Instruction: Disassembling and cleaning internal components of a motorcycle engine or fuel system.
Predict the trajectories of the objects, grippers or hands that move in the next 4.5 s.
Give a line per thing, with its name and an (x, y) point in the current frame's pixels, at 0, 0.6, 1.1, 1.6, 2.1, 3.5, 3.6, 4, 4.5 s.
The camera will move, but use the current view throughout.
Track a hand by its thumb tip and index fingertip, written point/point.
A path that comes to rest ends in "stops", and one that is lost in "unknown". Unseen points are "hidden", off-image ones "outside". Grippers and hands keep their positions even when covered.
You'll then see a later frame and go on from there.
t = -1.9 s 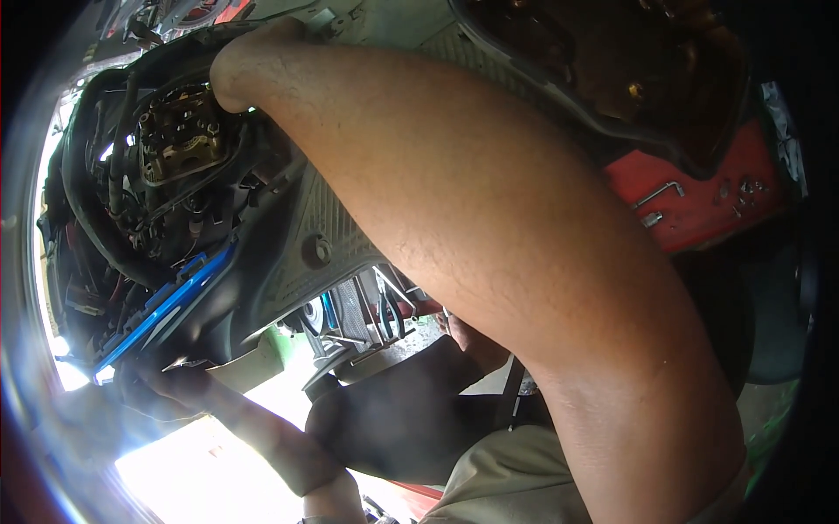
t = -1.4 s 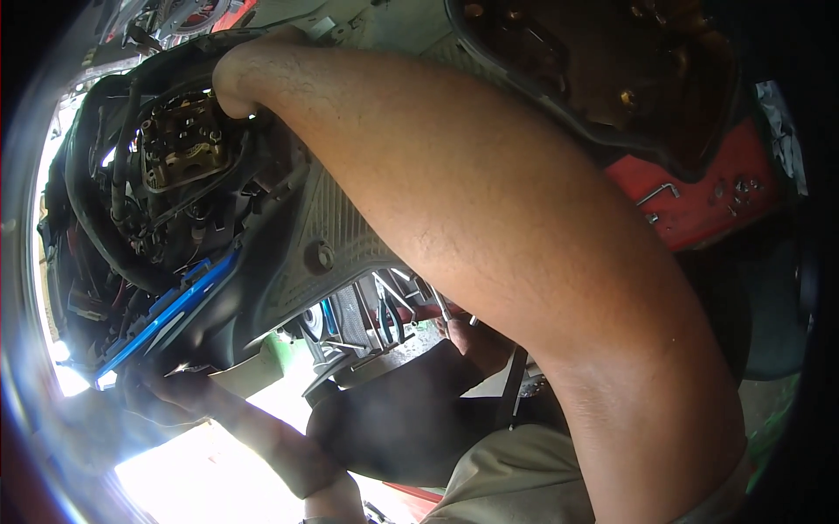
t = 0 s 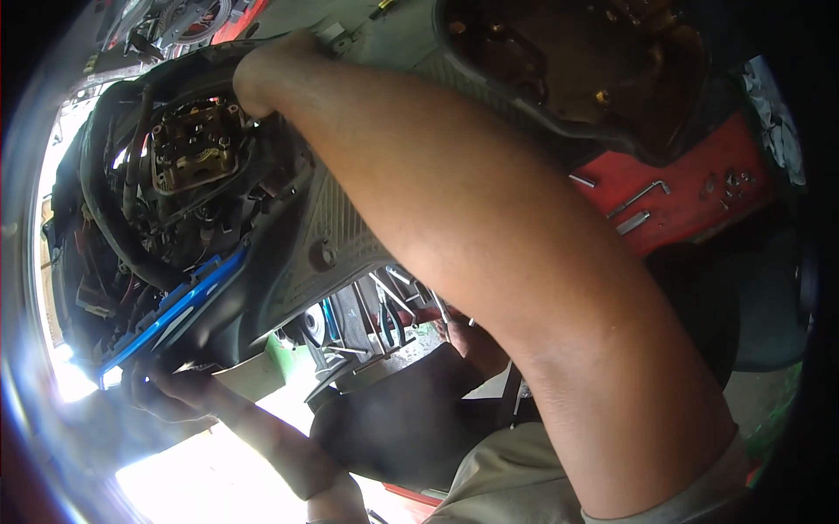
crumpled white rag: hidden hidden hidden hidden hidden hidden hidden (745, 127) (725, 164)
left hand: (145, 364)/(138, 358) (158, 362)/(146, 350) (202, 429)/(144, 406) (241, 391)/(208, 382) (263, 382)/(242, 374) (442, 333)/(443, 298) (490, 314)/(493, 279) (731, 146)/(718, 147) (755, 174)/(755, 141)
right hand: (259, 99)/(270, 93) (214, 54)/(242, 35) (129, 426)/(123, 397) (173, 354)/(145, 337) (231, 361)/(213, 373) unknown

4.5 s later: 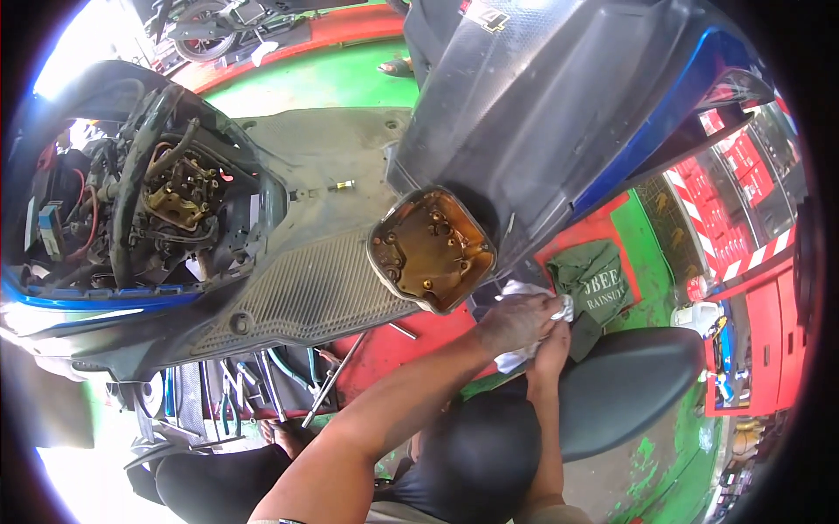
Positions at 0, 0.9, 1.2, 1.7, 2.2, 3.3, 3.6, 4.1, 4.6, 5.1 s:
metal valve cover with oily brown interior: (431, 250) (431, 250) (431, 250) (444, 244) (313, 399) (309, 191) (300, 192) (290, 203) (247, 191) (219, 191)
crumpled white rag: (530, 325) (590, 266) (590, 266) (590, 266) (590, 266) hidden hidden hidden hidden hidden
left hand: (548, 326)/(554, 305) (395, 384)/(407, 367) (392, 339)/(371, 264) (443, 301)/(411, 171) outside/(91, 242) (95, 487)/(118, 403) unknown
right hand: (557, 317)/(545, 305) (583, 328)/(609, 298) (566, 341)/(592, 293) (604, 352)/(617, 327) outside/(421, 240) (284, 246)/(344, 150) (268, 246)/(331, 151) (252, 244)/(319, 161) (239, 230)/(275, 153) (228, 221)/(240, 161)

